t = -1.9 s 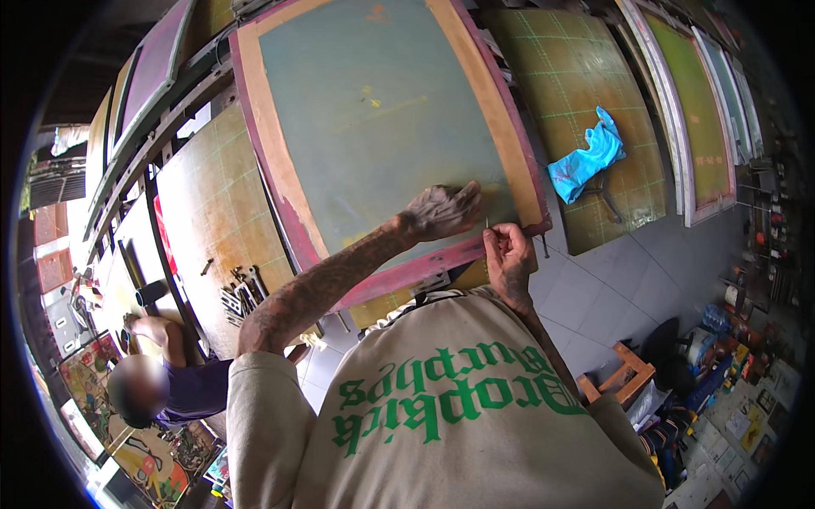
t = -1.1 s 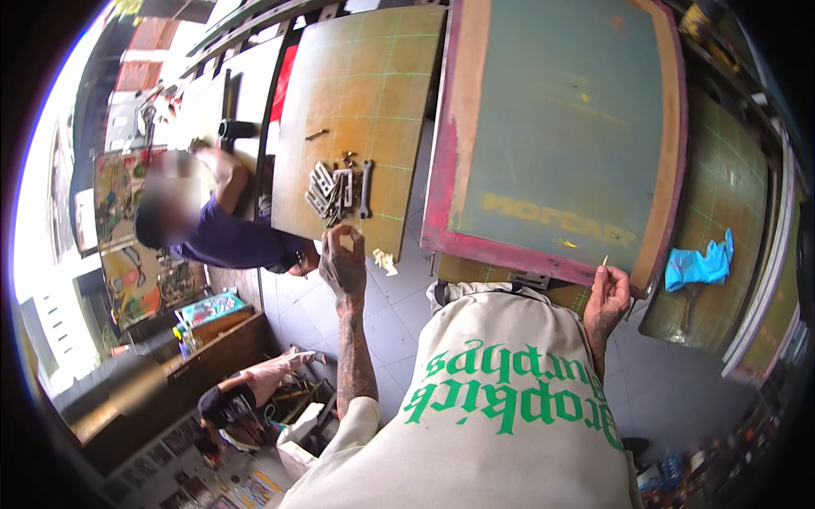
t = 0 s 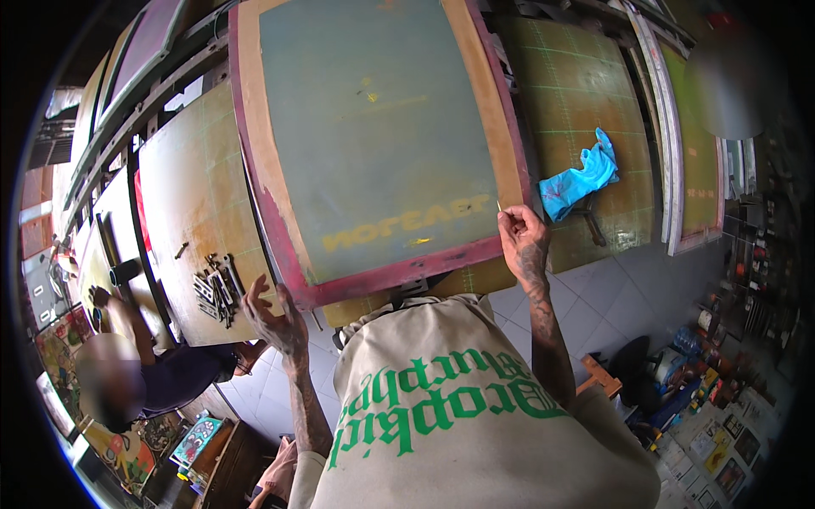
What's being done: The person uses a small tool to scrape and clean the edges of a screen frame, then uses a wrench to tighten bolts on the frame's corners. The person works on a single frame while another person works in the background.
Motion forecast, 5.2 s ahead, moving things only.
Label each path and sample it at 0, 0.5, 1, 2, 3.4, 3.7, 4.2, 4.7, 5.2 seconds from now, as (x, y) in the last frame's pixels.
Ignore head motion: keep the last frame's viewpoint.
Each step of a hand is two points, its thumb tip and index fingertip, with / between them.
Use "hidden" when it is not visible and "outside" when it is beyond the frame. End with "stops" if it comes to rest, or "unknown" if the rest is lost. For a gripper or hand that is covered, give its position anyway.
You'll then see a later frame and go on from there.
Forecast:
small thin pick tool: (499, 206) (502, 206) (502, 205) (502, 199) (502, 192) (503, 192) (528, 187) (506, 191) (501, 188)
left hand: (280, 285)/(261, 276) (319, 270)/(291, 250) (318, 270)/(293, 249) stops
right hand: (501, 215)/(506, 215) (503, 216)/(509, 216) (504, 213)/(508, 215) (501, 204)/(506, 207) (500, 201)/(505, 197) (503, 198)/(506, 197) (523, 193)/(527, 186) (500, 189)/(509, 195) (497, 192)/(503, 189)

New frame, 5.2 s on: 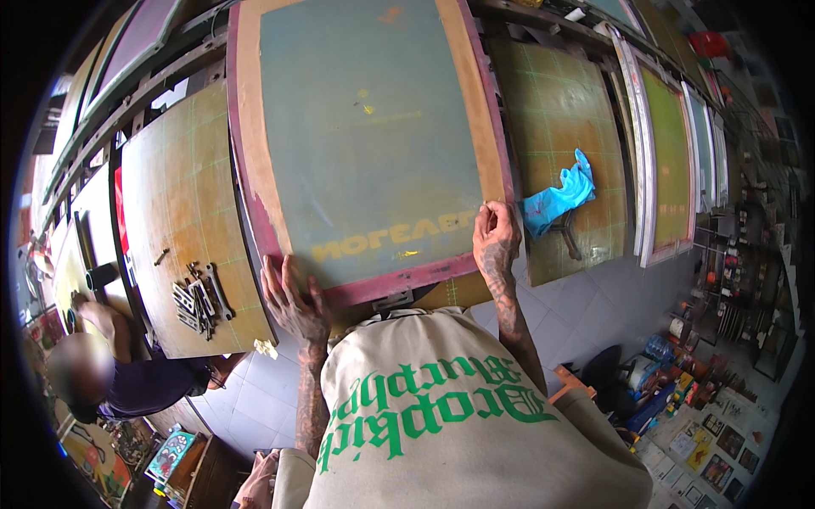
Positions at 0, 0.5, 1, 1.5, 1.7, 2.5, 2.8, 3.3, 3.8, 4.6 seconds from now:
small thin pick tool: (485, 205) (500, 194) (514, 184) (512, 204) (506, 204) (506, 195) (503, 197) (501, 194) (469, 228) (381, 322)
small piece of clear tape: (490, 198) (490, 198) (490, 198) (490, 198) (490, 198) (489, 195) (489, 195) (483, 194) (450, 231) (353, 340)
left hand: (309, 278)/(286, 257) (338, 270)/(303, 248) (419, 245)/(412, 211) (478, 265)/(486, 240) (478, 265)/(486, 238) (478, 264)/(485, 239) (476, 264)/(483, 239) (477, 263)/(483, 239) (473, 267)/(485, 227) (374, 310)/(389, 312)
right hand: (481, 208)/(487, 206) (409, 233)/(416, 228) (496, 193)/(504, 189) (514, 216)/(515, 207) (514, 216)/(514, 206) (496, 191)/(502, 196) (501, 198)/(502, 204) (491, 193)/(499, 200) (462, 198)/(462, 206) (396, 329)/(398, 328)

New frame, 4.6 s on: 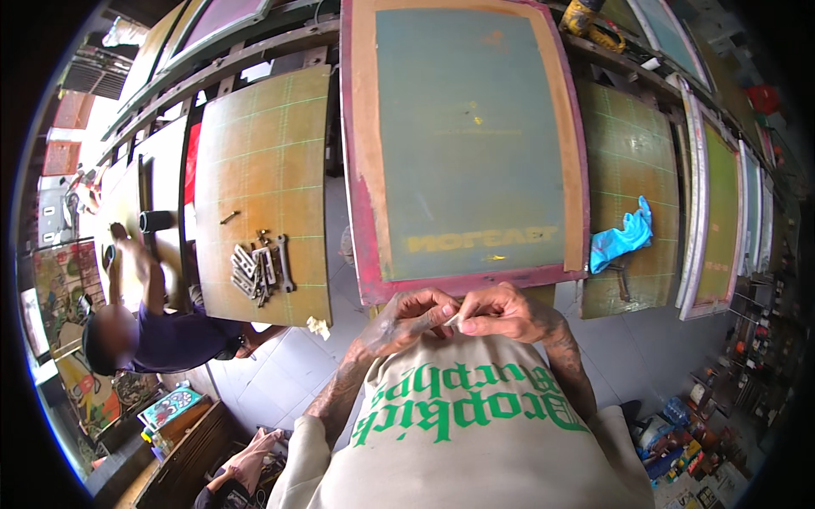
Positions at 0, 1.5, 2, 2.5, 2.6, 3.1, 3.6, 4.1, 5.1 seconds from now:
small thin pick tool: (452, 319) (510, 239) (592, 188) (538, 149) (510, 132) (479, 113) (477, 114) (477, 113) (479, 123)
left hand: (448, 307)/(458, 313) (285, 315)/(266, 315) (357, 177)/(335, 165) (343, 184)/(327, 173) stops
right hand: (465, 328)/(466, 329) (519, 239)/(512, 244) (592, 192)/(590, 188) (545, 159)/(548, 149) (521, 138)/(520, 132) (491, 113)/(490, 110) (491, 113)/(486, 109) (491, 114)/(486, 111) (494, 124)/(488, 120)

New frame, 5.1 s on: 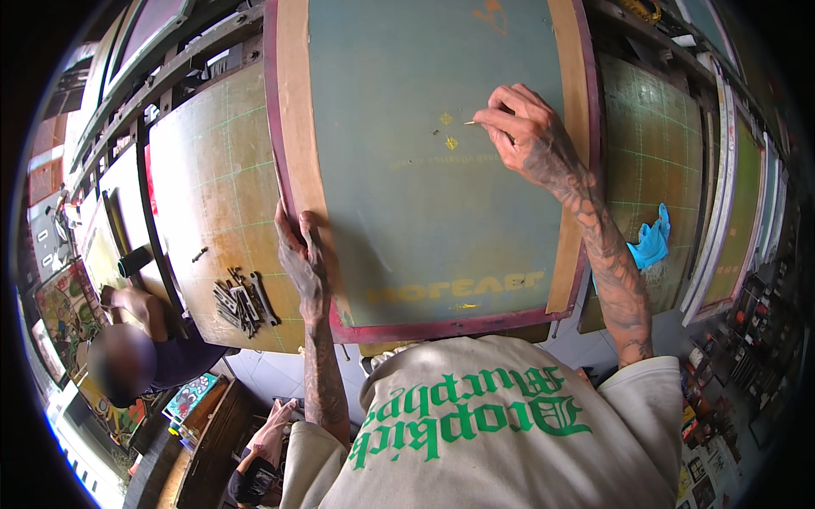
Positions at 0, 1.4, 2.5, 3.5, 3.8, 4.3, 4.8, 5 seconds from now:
small thin pick tool: (471, 123) (467, 125) (481, 121) (563, 244) stops
small piece of clear tape: (446, 118) (446, 118) hidden hidden (443, 104) (435, 105) (427, 106) (414, 105)
left hand: (306, 212)/(287, 199) (306, 212)/(289, 198) (453, 135)/(445, 118) (448, 109)/(434, 102) (442, 107)/(430, 102) (440, 106)/(432, 104) (420, 101)/(414, 101) (401, 101)/(392, 100)
right hand: (491, 124)/(483, 121) (487, 130)/(480, 124) (498, 133)/(495, 125) (563, 255)/(568, 250) stops

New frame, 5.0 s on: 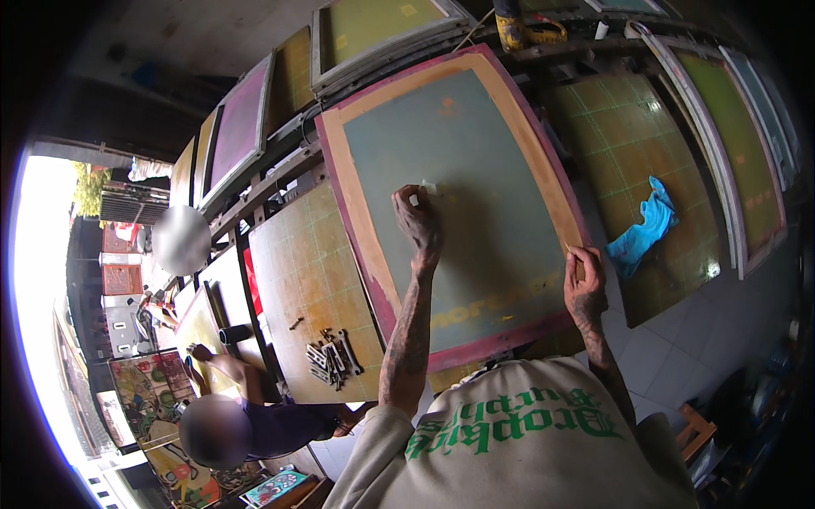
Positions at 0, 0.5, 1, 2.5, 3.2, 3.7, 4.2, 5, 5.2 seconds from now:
small thin pick tool: (565, 247) (577, 245) (572, 240) (465, 206) (470, 206) (470, 204) (468, 203) (469, 200) (509, 195)
small piece of clear tape: (428, 188) (341, 349) (393, 397) hidden hidden hidden hidden hidden hidden
left hand: (420, 188)/(415, 189) (340, 351)/(337, 353) (402, 399)/(398, 400) (389, 306)/(367, 296) (388, 307)/(367, 296) (387, 307)/(367, 296) (387, 306)/(368, 295) (459, 220)/(448, 206) (466, 204)/(458, 198)
right hand: (572, 255)/(574, 250) (578, 251)/(579, 246) (576, 247)/(577, 242) (473, 213)/(471, 209) (475, 217)/(476, 210) (476, 217)/(474, 208) (473, 214)/(471, 204) (478, 207)/(475, 201) (514, 204)/(513, 197)

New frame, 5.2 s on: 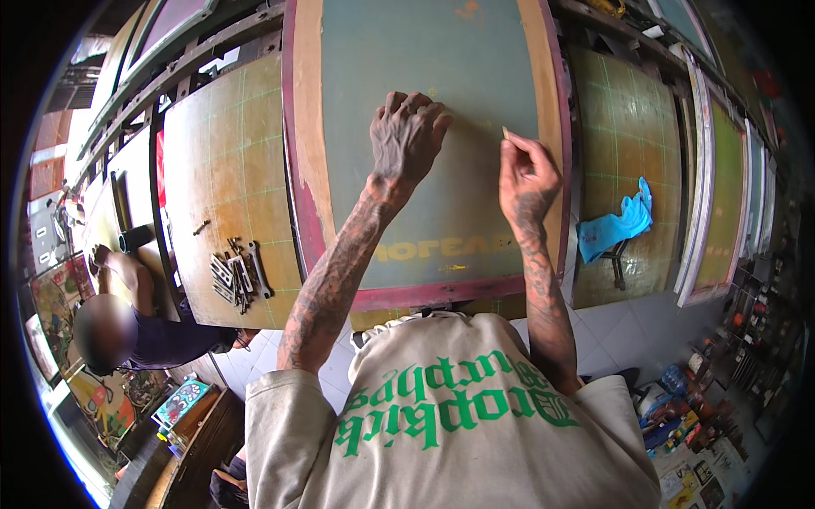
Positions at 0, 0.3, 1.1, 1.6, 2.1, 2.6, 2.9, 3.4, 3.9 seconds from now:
small thin pick tool: (506, 130) (558, 183) (559, 194) (558, 191) (555, 190) (554, 188) (565, 190) (563, 187) (558, 186)
small piece of clear tape: (436, 111) (433, 110) (423, 107) (427, 105) (420, 108) (330, 91) (257, 260) (302, 324) hidden
left hand: (446, 120)/(439, 110) (444, 122)/(438, 119) (410, 108)/(400, 106) (377, 105)/(359, 96) (420, 116)/(411, 114) (331, 96)/(331, 97) (258, 268)/(253, 265) (310, 335)/(301, 327) (319, 336)/(302, 329)
right hand: (508, 142)/(510, 134) (557, 192)/(558, 187) (556, 204)/(560, 197) (554, 202)/(559, 194) (553, 201)/(557, 195) (551, 200)/(555, 194) (562, 199)/(564, 194) stops

